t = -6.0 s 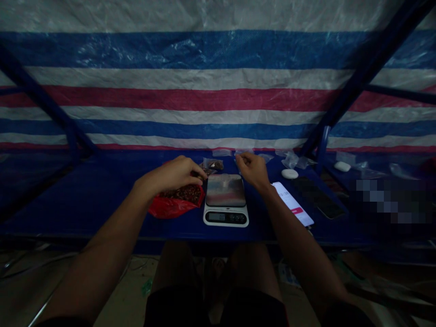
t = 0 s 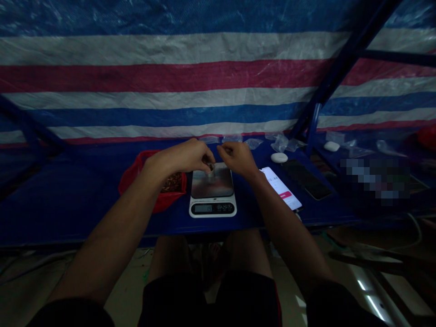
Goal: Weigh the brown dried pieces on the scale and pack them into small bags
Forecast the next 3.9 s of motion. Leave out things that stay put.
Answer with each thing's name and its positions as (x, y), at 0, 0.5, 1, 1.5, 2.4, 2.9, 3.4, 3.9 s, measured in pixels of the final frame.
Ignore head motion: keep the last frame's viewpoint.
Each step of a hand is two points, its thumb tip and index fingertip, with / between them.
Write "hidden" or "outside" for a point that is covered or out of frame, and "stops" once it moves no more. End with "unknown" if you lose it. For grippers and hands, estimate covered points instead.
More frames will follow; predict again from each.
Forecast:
left hand: (211, 171)/(216, 171) (213, 169)/(220, 165) (203, 163)/(208, 164) (162, 189)/(167, 188) (186, 168)/(193, 169) (209, 165)/(216, 169) (207, 162)/(216, 165) (163, 186)/(164, 185)
right hand: (217, 148)/(222, 158) (217, 148)/(219, 157) (228, 158)/(228, 163) (247, 189)/(245, 194) (217, 143)/(216, 149) (219, 146)/(218, 152) stops

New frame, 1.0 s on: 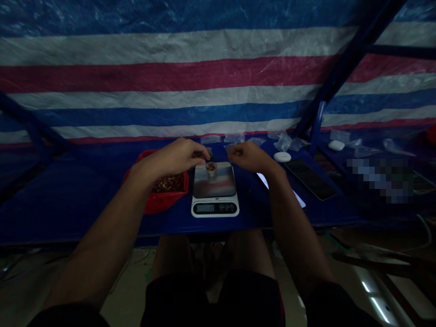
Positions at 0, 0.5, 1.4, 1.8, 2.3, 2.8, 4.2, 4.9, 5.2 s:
left hand: (205, 162)/(210, 164) (164, 188)/(169, 188) (187, 167)/(195, 168) (211, 164)/(218, 169) (209, 162)/(218, 165) (164, 185)/(166, 184) (209, 165)/(218, 168) (200, 165)/(202, 165) (201, 173)/(203, 175)
right hand: (230, 157)/(230, 163) (249, 189)/(247, 193) (219, 143)/(218, 148) (221, 145)/(220, 152) stops

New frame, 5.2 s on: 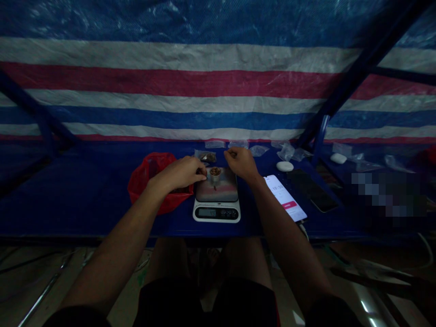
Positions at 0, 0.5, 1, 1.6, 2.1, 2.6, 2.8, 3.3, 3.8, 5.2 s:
small clear plastic cup: (215, 175) (215, 175) (215, 175) (215, 175) (215, 175) (215, 175) (215, 175) (215, 175) (215, 175) (215, 162)
small clear zip bag: hidden hidden hidden hidden hidden hidden hidden (237, 157) (236, 147) (203, 160)
portion of brown dried pieces: (215, 172) (215, 172) (215, 172) (215, 172) (215, 172) (215, 172) (215, 172) (215, 172) (215, 172) (215, 161)
left hand: (205, 177)/(206, 178) (213, 191)/(217, 195) (214, 164)/(219, 165) (214, 164)/(221, 166) (211, 165)/(222, 168) (215, 162)/(224, 164) (215, 167)/(223, 168) (208, 163)/(214, 162) (208, 151)/(212, 146) (208, 170)/(205, 144)
right hand: (225, 152)/(224, 158) (222, 153)/(223, 158) (222, 152)/(223, 158) (223, 153)/(222, 158) (223, 153)/(222, 159) (223, 153)/(223, 159) (223, 154)/(222, 159) (236, 162)/(234, 152) (243, 143)/(238, 142) (217, 169)/(215, 161)

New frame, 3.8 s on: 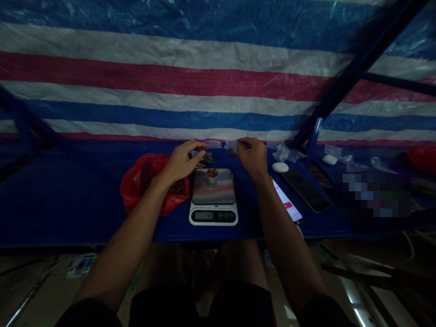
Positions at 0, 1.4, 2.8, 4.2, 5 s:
small clear plastic cup: (212, 177) (211, 163) (204, 164) (208, 178) (207, 175)
small clear zip bag: (232, 148) (199, 161) (199, 165) (184, 154) (202, 154)
portion of brown dried pieces: (212, 173) (211, 163) (200, 165) (186, 162) (199, 160)
left hand: (204, 152)/(208, 148) (204, 171)/(200, 144) (202, 174)/(203, 146) (182, 142)/(181, 137) (200, 149)/(198, 153)
right hand: (239, 145)/(234, 143) (213, 170)/(212, 163) (204, 169)/(198, 158) (212, 186)/(208, 175) (209, 151)/(212, 156)

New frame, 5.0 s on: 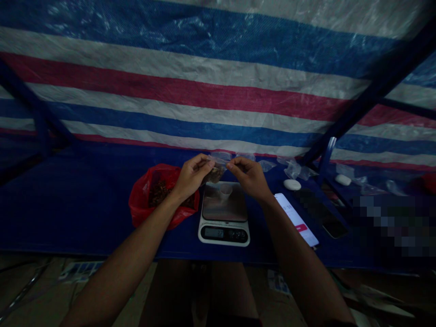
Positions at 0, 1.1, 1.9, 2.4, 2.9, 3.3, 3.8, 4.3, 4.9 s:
small clear zip bag: (218, 167) (218, 174) (217, 177) (216, 172) (205, 164) (198, 170) (197, 175) stops
portion of brown dried pieces: (215, 173) (216, 179) (216, 182) (215, 175) (205, 167) (198, 173) (197, 177) stops
left hand: (218, 163)/(214, 165) (222, 166)/(219, 168) (220, 169)/(219, 169) (216, 161)/(215, 164) (203, 152)/(204, 154) (196, 159)/(198, 159) (199, 155)/(200, 159) (174, 202)/(178, 192) (182, 197)/(189, 200)
right hand: (226, 164)/(227, 169) (220, 167)/(222, 172) (220, 168)/(221, 172) (221, 165)/(222, 170) (234, 155)/(231, 160) (244, 154)/(241, 156) (240, 158)/(237, 158) (237, 160)/(235, 160) (236, 162)/(234, 162)

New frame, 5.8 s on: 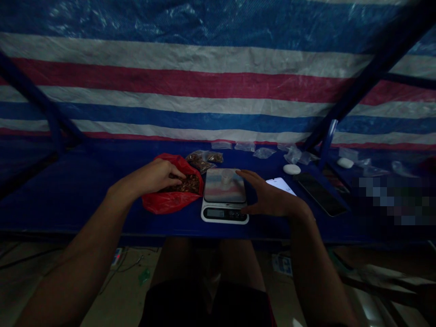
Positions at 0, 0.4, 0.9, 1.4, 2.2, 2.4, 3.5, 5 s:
portion of brown dried pieces: hidden hidden (184, 178) (189, 172) (228, 173) (227, 175) stops
left hand: (181, 183)/(188, 185) (182, 182)/(188, 181) (182, 182)/(188, 184) (186, 173)/(192, 173) (227, 173)/(235, 175) (228, 173)/(236, 175) unknown
right hand: (243, 212)/(234, 171) (243, 212)/(232, 173) (235, 146)/(235, 136) (235, 151)/(234, 147) (236, 149)/(234, 147) (236, 150)/(234, 147) (235, 150)/(233, 148) (233, 152)/(230, 150)

